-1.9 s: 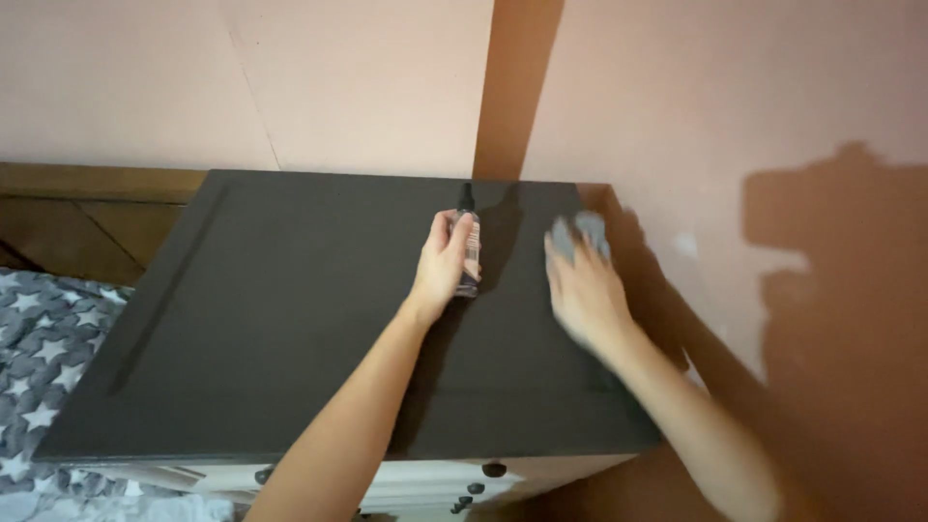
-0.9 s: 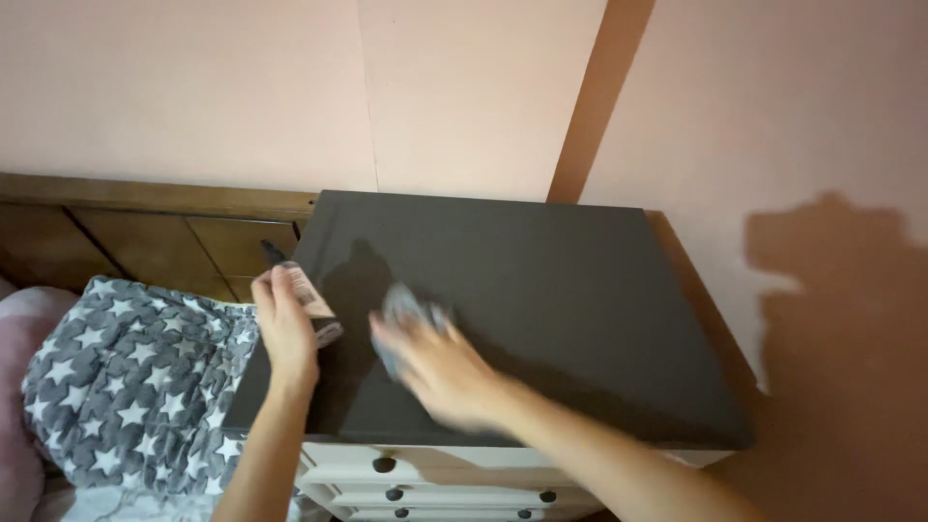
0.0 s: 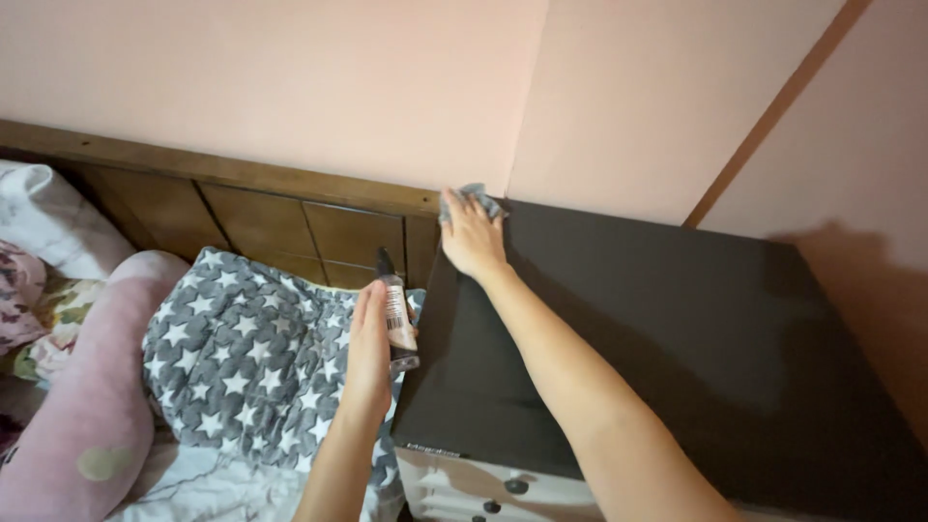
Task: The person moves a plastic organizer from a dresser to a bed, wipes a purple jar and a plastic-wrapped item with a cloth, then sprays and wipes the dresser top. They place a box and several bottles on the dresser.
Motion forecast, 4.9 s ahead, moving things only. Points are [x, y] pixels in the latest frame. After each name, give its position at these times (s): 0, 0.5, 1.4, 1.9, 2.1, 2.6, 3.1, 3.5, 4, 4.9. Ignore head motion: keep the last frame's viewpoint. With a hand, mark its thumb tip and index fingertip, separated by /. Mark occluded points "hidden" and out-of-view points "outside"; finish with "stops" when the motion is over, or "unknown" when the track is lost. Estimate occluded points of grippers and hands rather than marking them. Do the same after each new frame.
small clear spray bottle with black nozzle: [396, 315] [436, 330] [399, 431] outside outside outside outside outside outside outside
grey cleaning cloth: [473, 203] [793, 336] [577, 438] [875, 510] [550, 450] [471, 452] [682, 508] [465, 454] outside [439, 388]
left hand: [376, 286]/[394, 291] [422, 294]/[440, 295] [374, 413]/[392, 389] [427, 521]/[436, 496] outside outside outside outside outside outside/[332, 520]
right hand: [445, 218]/[448, 185] [742, 345]/[749, 319] [587, 521]/outside outside/[765, 506] [530, 502]/[514, 458] [488, 489]/[465, 450] outside/[670, 495] [446, 512]/[447, 464] outside [397, 432]/[377, 386]

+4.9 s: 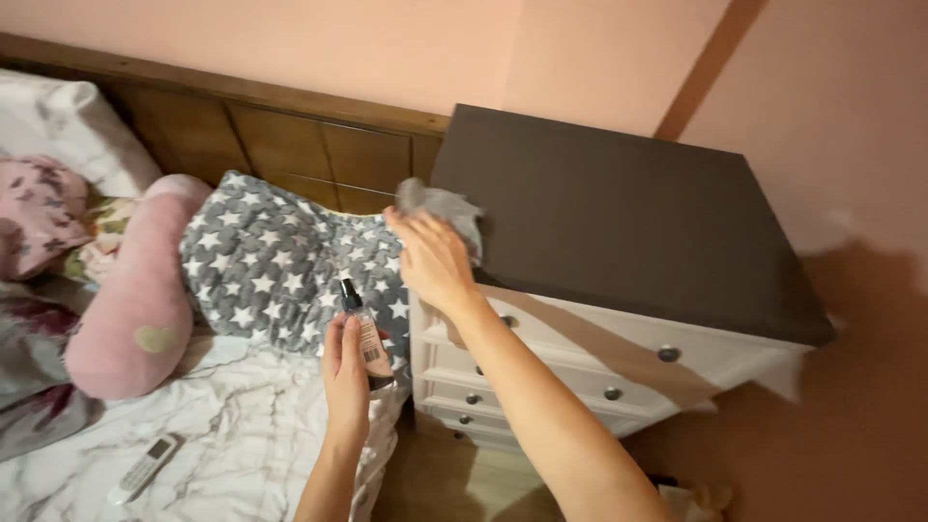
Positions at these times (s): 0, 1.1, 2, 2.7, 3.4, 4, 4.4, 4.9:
small clear spray bottle with black nozzle: [367, 339] outside outside outside outside outside stops
grey cleaning cloth: [442, 213] outside outside outside outside outside outside outside
left hand: [351, 324]/[362, 316] outside outside outside outside outside outside outside
right hand: [410, 247]/[397, 207] outside outside outside outside outside outside outside

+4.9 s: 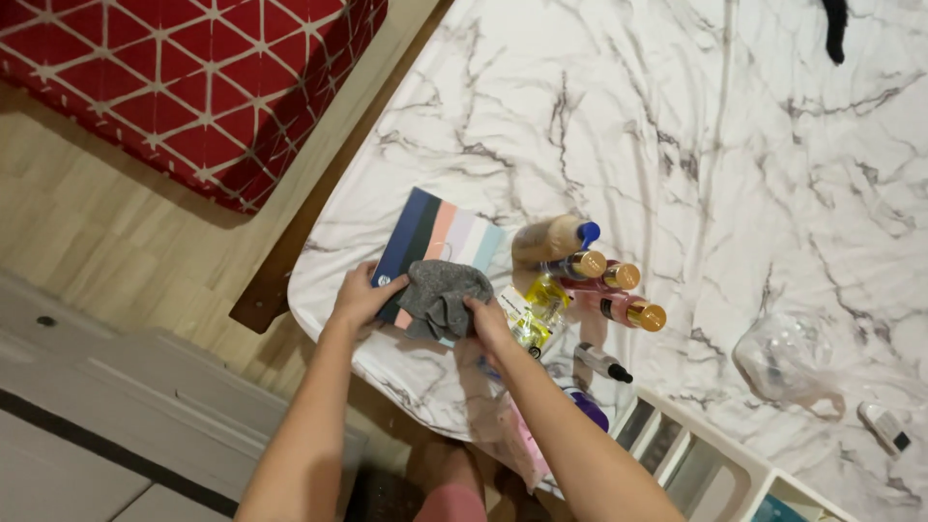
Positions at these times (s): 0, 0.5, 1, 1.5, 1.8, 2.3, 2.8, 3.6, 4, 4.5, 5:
grey cleaning cloth: [441, 299] [516, 294] outside outside outside outside outside outside outside outside outside
striped box with eyeglasses picture: [435, 254] [408, 288] outside outside outside outside outside outside outside outside outside
left hand: [409, 280]/[387, 267] [369, 325]/[362, 323] outside outside outside outside outside outside outside outside outside
right hand: [466, 299]/[464, 293] [572, 313]/[555, 309] outside outside outside outside outside outside outside outside outside

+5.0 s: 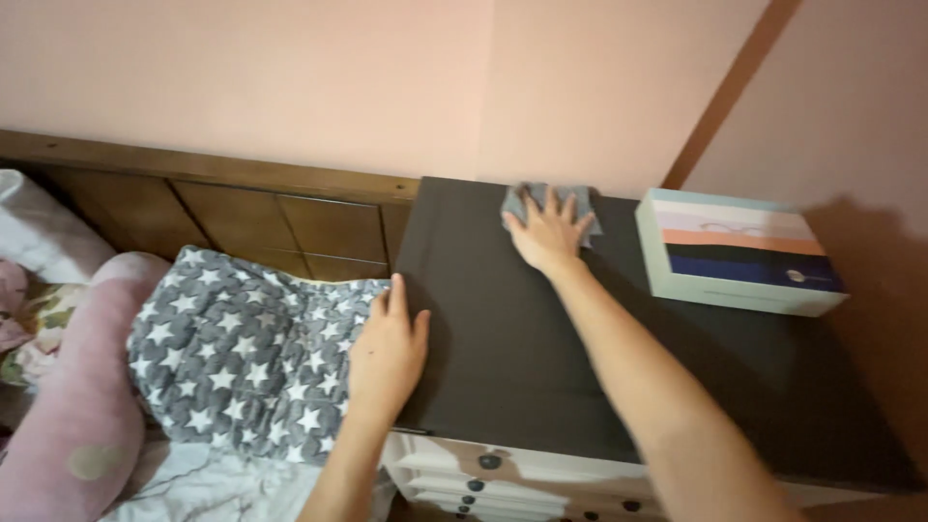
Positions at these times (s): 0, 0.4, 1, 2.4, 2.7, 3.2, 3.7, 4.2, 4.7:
grey cleaning cloth: [551, 207] [429, 254] [797, 397] [790, 506] outside outside outside outside outside
left hand: [424, 313]/[392, 280] [384, 285]/[345, 257] [447, 318]/[423, 281] [480, 514]/[454, 471] outside outside outside unknown
right hand: [508, 218]/[527, 194] [396, 297]/[400, 257] [743, 412]/[778, 380] outside outside outside outside outside unknown

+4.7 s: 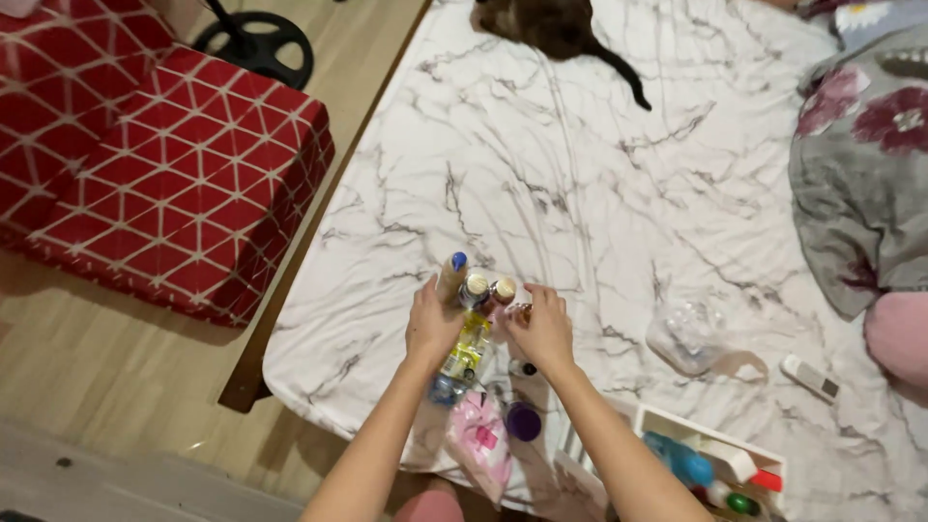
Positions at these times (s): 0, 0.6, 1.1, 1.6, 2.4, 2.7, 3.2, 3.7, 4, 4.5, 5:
yellow lotion bottle with blue cap: [452, 278] [455, 277] [412, 278] outside outside hidden hidden hidden hidden hidden hidden
blue mist bottle with gold cap: [474, 291] [472, 289] [471, 304] outside outside hidden hidden hidden hidden hidden hidden
left hand: [464, 313]/[432, 273] [457, 280]/[455, 252] [422, 290]/[404, 253] outside/[795, 508] outside unknown
right hand: [505, 318]/[527, 288] [474, 301]/[476, 278] [479, 320]/[494, 293] outside outside unknown

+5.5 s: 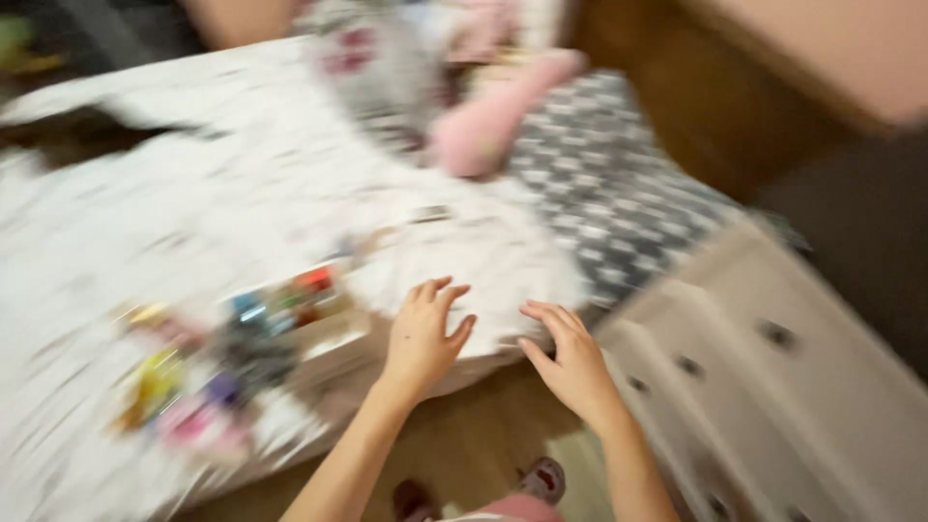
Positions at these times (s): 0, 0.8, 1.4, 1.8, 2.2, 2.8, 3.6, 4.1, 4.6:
magenta mist bottle with gold cap: [136, 327] [136, 327] [136, 327] [138, 326] [157, 325] [59, 276] [604, 297] outside outside
pink striped mist bottle with gold cap: [166, 327] [166, 327] [166, 327] [169, 325] [162, 329] [123, 265] [689, 389] outside outside
left hand: [471, 317]/[463, 287] [144, 401]/[120, 396] [100, 355]/[81, 347] [145, 337]/[116, 324] [159, 337]/[147, 317] [82, 285]/[49, 263] [608, 291]/[629, 273] outside outside
right hand: [525, 338]/[526, 309] [227, 341]/[211, 325] [135, 333]/[125, 304] [170, 337]/[177, 301] [157, 334]/[156, 314] [118, 277]/[137, 253] [721, 382]/[729, 367] outside outside

